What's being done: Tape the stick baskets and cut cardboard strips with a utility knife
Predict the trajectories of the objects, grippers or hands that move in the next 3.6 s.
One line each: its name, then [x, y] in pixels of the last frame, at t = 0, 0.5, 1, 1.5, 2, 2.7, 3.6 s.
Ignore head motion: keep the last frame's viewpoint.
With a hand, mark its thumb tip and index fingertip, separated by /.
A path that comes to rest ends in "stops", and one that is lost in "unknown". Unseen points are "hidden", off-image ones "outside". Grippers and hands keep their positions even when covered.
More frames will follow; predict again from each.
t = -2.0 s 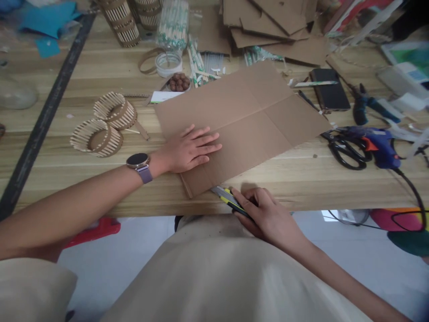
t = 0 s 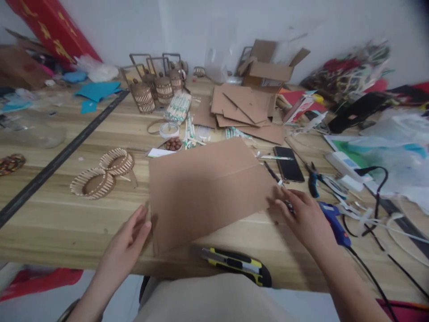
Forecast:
large cardboard sheet: [209, 191] [205, 198] [220, 106] [230, 108] stops
thin cardboard strip with blue print: hidden hidden [222, 222] [226, 218] [201, 204] [210, 183] hidden
left hand: [147, 218]/[145, 205] [132, 206]/[131, 197] [180, 211]/[185, 199] [201, 224]/[204, 232] [177, 200]/[177, 209] [187, 180]/[182, 188] [179, 186]/[173, 194]
right hand: [275, 202]/[275, 190] [286, 185]/[281, 178] [303, 133]/[301, 135] [258, 125]/[256, 126] [243, 209]/[241, 211] [288, 151]/[291, 147] [333, 236]/[333, 232]

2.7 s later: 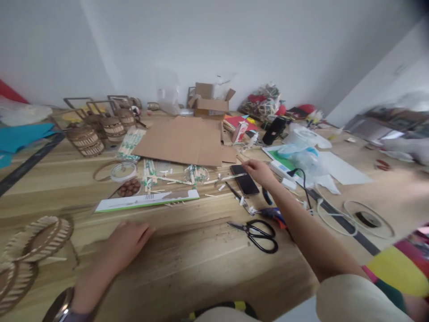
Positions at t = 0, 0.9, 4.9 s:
left hand: [151, 229]/[147, 239] [141, 240]/[135, 253] [165, 277]/[170, 275]
right hand: [241, 169]/[242, 165] [292, 238]/[291, 233] [239, 216]/[220, 208]

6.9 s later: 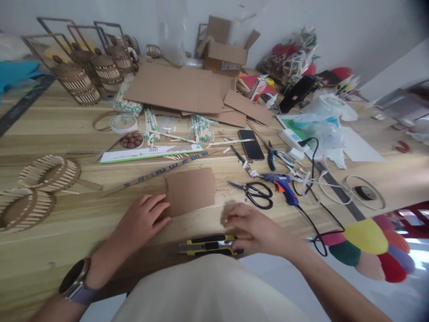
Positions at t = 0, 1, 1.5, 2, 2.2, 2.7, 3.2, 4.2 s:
yellow and black utility knife: [211, 245] [212, 227] stops
small notched cardboard piece: [189, 191] [192, 188] [187, 180] stops
cardboard strip with white and green back: [153, 152] [146, 151] [171, 175] [179, 197] stops
left hand: [168, 215]/[168, 206] [168, 209]/[171, 203] [162, 214]/[164, 208] [148, 213]/[152, 205] [146, 213]/[155, 206] [148, 213]/[157, 207] stops
right hand: [230, 244]/[224, 229] [179, 154]/[177, 147] [216, 172]/[213, 170] [207, 197]/[209, 192] [211, 195]/[207, 192] [216, 194]/[208, 193] [216, 196]/[207, 195] [216, 196]/[208, 197]

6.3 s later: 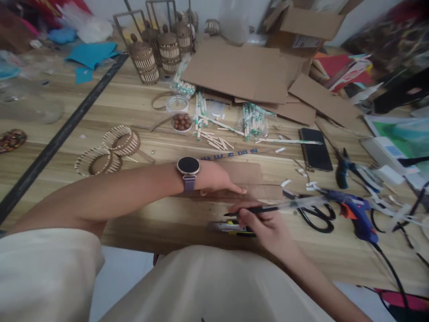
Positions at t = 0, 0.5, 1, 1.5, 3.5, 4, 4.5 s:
black and clear pen: [265, 209] [281, 208] [268, 209] [267, 208] [224, 217] [222, 217] [276, 215]
right hand: [237, 206]/[229, 216] [257, 197]/[255, 187] [250, 198]/[246, 191] [250, 197]/[245, 192] [202, 206]/[197, 203] [201, 206]/[196, 205] [244, 204]/[240, 204]

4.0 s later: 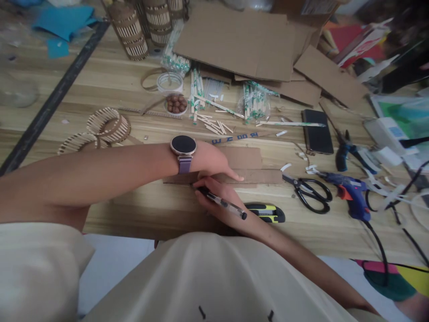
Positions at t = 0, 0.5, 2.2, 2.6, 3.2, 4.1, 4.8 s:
yellow and black utility knife: [258, 212] [258, 212] [258, 212] [258, 212] [258, 212] [251, 200] [260, 197]
small notched cardboard piece: [240, 158] [240, 158] [240, 158] [240, 158] [240, 158] [237, 167] [222, 160]
cardboard strip with white and green back: hidden [224, 177] [223, 178] [221, 169] [216, 155] [221, 133] [221, 133]
black and clear pen: [221, 202] [276, 199] [297, 195] [280, 160] [264, 136] stops
right hand: [199, 193]/[194, 191] [243, 189]/[239, 189] [272, 187]/[273, 191] [282, 152]/[280, 147] [257, 194]/[251, 190] [252, 207]/[247, 198] [247, 187]/[241, 179]

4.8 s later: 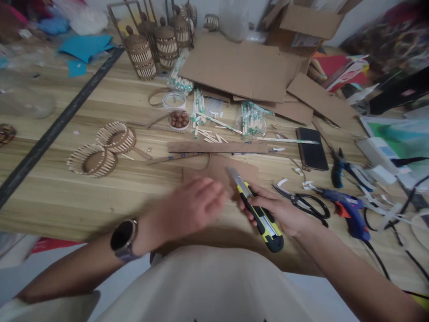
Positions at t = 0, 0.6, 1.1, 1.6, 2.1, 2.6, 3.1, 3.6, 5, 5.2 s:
yellow and black utility knife: [256, 211] [252, 208] [254, 216] [254, 221] [234, 193] [228, 192] [225, 191] [220, 188] [232, 194] [235, 195]
right hand: [245, 201]/[239, 192] [242, 204]/[236, 192] [245, 217]/[234, 197] [243, 223]/[231, 200] [232, 195]/[228, 192] [225, 194]/[226, 190] [227, 193]/[225, 189] [239, 190]/[228, 188] [247, 194]/[239, 192] [251, 195]/[239, 191]

